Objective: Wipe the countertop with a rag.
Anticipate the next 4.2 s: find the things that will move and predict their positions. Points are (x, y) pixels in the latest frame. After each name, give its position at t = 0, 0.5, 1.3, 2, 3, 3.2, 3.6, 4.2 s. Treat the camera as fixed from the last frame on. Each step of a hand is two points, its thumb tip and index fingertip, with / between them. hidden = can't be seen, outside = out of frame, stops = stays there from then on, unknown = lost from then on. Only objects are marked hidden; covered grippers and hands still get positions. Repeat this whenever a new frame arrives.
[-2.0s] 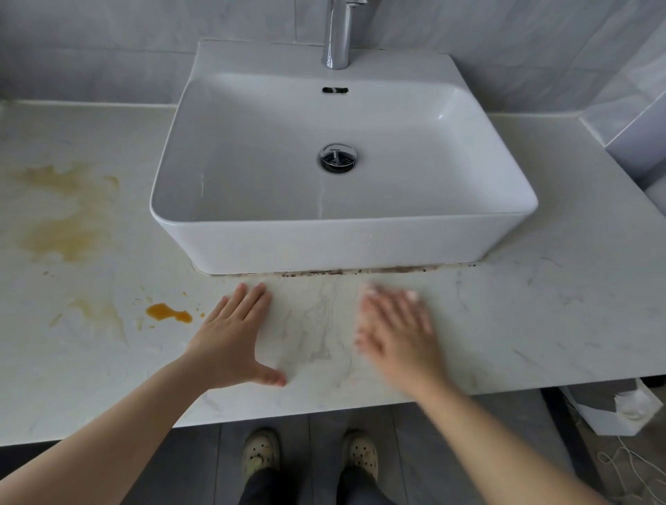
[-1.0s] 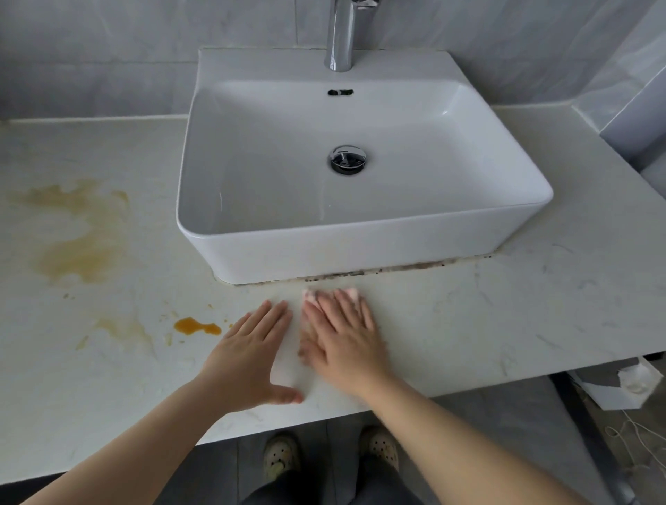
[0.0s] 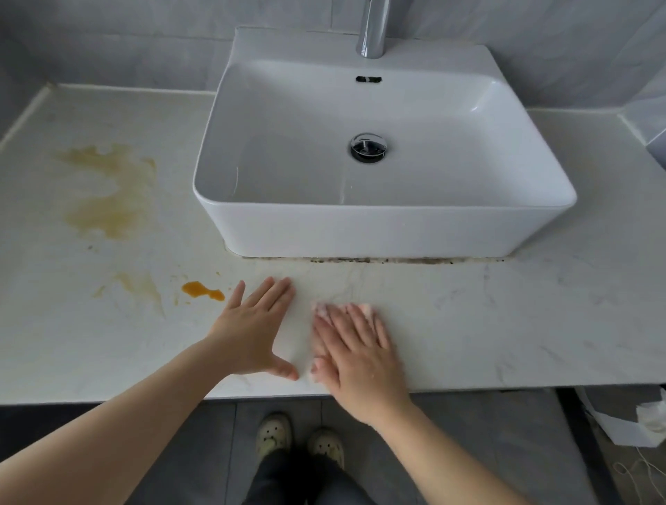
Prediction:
pink dotted rag: (344, 337) (345, 318) (243, 318) (249, 310) (196, 270) (149, 306) (159, 293) (191, 311)
left hand: (303, 368)/(291, 274) (290, 362)/(279, 280) (116, 338)/(75, 278) (85, 344)/(80, 287) (87, 341)/(72, 292) (87, 341)/(72, 295) (86, 338)/(71, 294) (86, 334)/(69, 293)
right hand: (331, 342)/(335, 306) (312, 333)/(317, 292) (211, 336)/(229, 292) (213, 326)/(238, 288) (148, 285)/(183, 245) (132, 331)/(153, 287) (126, 325)/(149, 280) (154, 340)/(177, 295)

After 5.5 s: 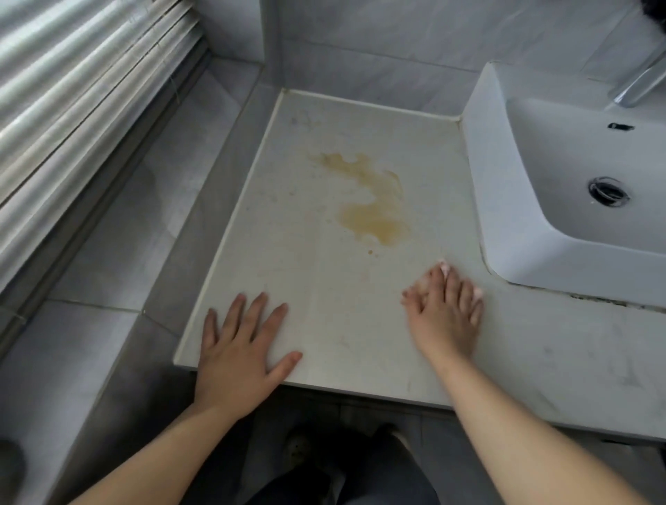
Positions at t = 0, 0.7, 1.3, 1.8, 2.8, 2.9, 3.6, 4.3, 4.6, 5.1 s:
pink dotted rag: (444, 292) (279, 324) (335, 309) (379, 301) (408, 236) (447, 224) (431, 183) (317, 173) (393, 208) (326, 219)
left hand: (295, 344)/(276, 310) (232, 356)/(214, 331) (260, 320)/(253, 303) (296, 272)/(283, 239) (300, 257)/(267, 229) stops
right hand: (414, 289)/(444, 266) (251, 345)/(252, 307) (310, 334)/(314, 293) (348, 317)/(359, 282) (380, 244)/(398, 217) (417, 222)/(443, 203) (411, 179)/(428, 164) (314, 178)/(299, 161) (380, 204)/(370, 192) (312, 222)/(304, 209)

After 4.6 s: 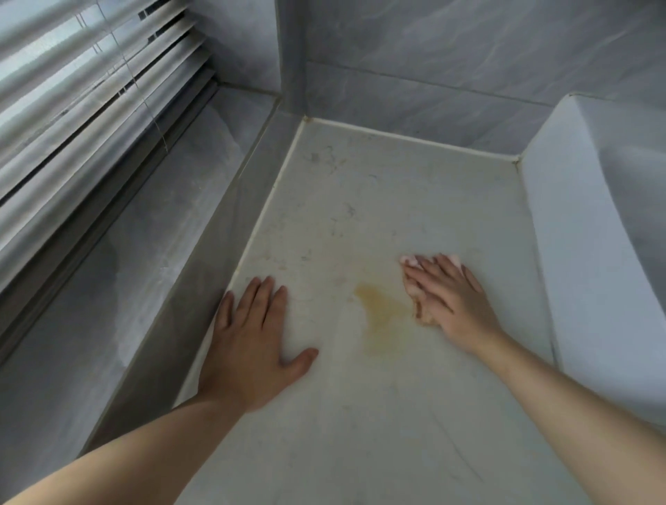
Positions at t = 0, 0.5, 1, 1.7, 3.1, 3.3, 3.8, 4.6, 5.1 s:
pink dotted rag: (434, 287) (345, 297) (368, 337) (271, 268) (391, 305) (486, 281) (465, 222) (325, 169) (443, 169)
left hand: (309, 346)/(273, 300) (305, 347)/(274, 300) (274, 326)/(266, 302) (239, 351)/(237, 321) (309, 304)/(303, 273) (314, 270)/(301, 233) (317, 272)/(296, 234) (312, 274)/(288, 241) (312, 275)/(288, 240)
right hand: (418, 287)/(403, 258) (327, 305)/(318, 279) (326, 361)/(349, 318) (243, 281)/(246, 242) (372, 314)/(377, 272) (440, 274)/(464, 252) (436, 216)/(466, 200) (298, 171)/(310, 146) (411, 166)/(438, 151)

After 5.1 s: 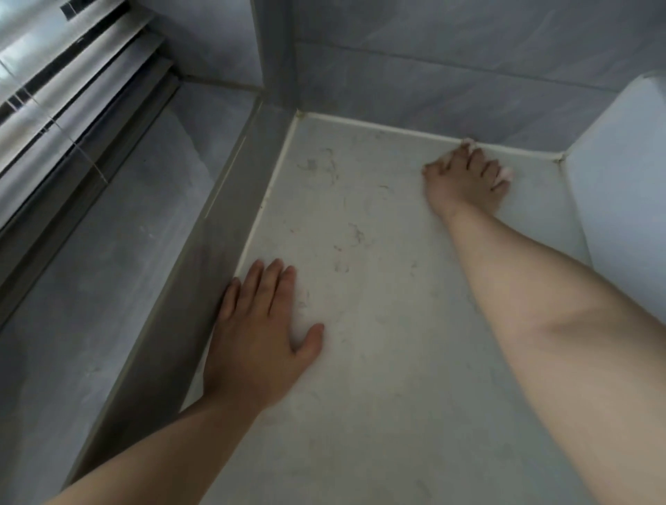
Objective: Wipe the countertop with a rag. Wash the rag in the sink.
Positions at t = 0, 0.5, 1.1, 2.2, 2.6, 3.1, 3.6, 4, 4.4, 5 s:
pink dotted rag: (469, 172) (472, 197) (483, 302) (296, 420) (569, 494) outside outside outside outside outside
left hand: (312, 324)/(282, 275) (313, 322)/(281, 273) (315, 323)/(282, 270) (247, 391)/(249, 352) (329, 466)/(329, 402) outside outside outside outside outside
right hand: (430, 169)/(463, 149) (437, 195)/(461, 167) (448, 321)/(446, 267) (268, 473)/(269, 388) outside/(511, 444) outside outside outside outside outside

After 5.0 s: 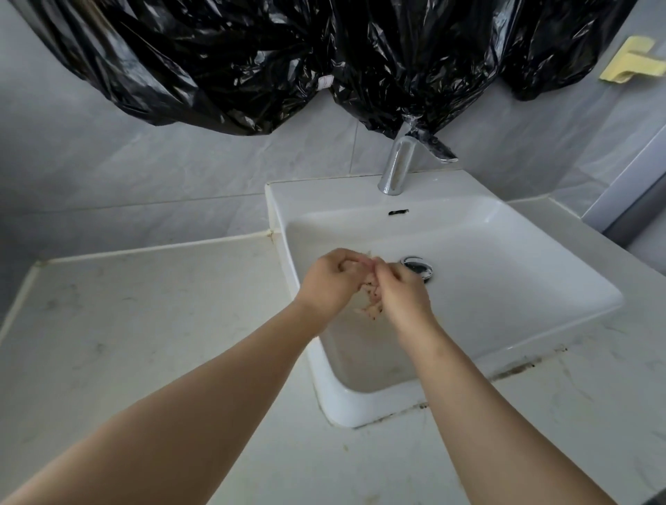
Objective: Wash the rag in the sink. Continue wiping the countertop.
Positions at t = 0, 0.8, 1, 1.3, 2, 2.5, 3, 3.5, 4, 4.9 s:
pink dotted rag: (373, 289) outside outside (475, 475) (397, 496) outside outside outside outside outside
left hand: (365, 261)/(366, 262) outside/(236, 474) outside/(225, 502) outside/(224, 489) outside/(221, 486) outside outside outside outside outside
right hand: (370, 256)/(362, 272) outside/(281, 490) outside (419, 440)/(445, 410) (321, 499)/(336, 439) outside outside outside outside outside

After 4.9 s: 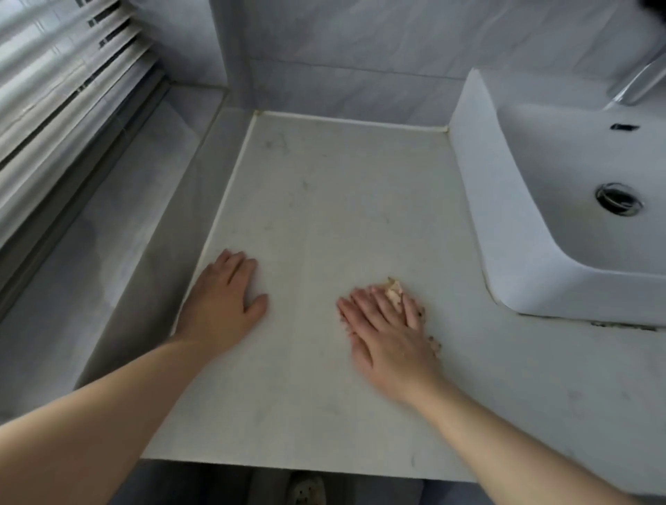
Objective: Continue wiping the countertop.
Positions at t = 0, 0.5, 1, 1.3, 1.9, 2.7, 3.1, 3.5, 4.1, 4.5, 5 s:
pink dotted rag: (391, 320) (356, 294) (324, 274) (344, 210) (308, 219) (444, 225) (364, 197) (314, 179) (328, 163) (305, 131) (439, 157)
left hand: (266, 292)/(249, 260) (270, 280)/(244, 242) (268, 284)/(236, 257) (263, 283)/(236, 258) (255, 278)/(241, 254) (272, 252)/(265, 227) (274, 222)/(256, 198) (272, 229)/(252, 212) stops
right hand: (354, 340)/(344, 311) (337, 304)/(324, 278) (290, 299)/(281, 275) (299, 213)/(292, 188) (293, 220)/(281, 200) (404, 210)/(408, 196) (344, 191)/(339, 176) (283, 179)/(279, 162) (298, 155)/(293, 140) (284, 125)/(286, 117) (423, 150)/(438, 144)

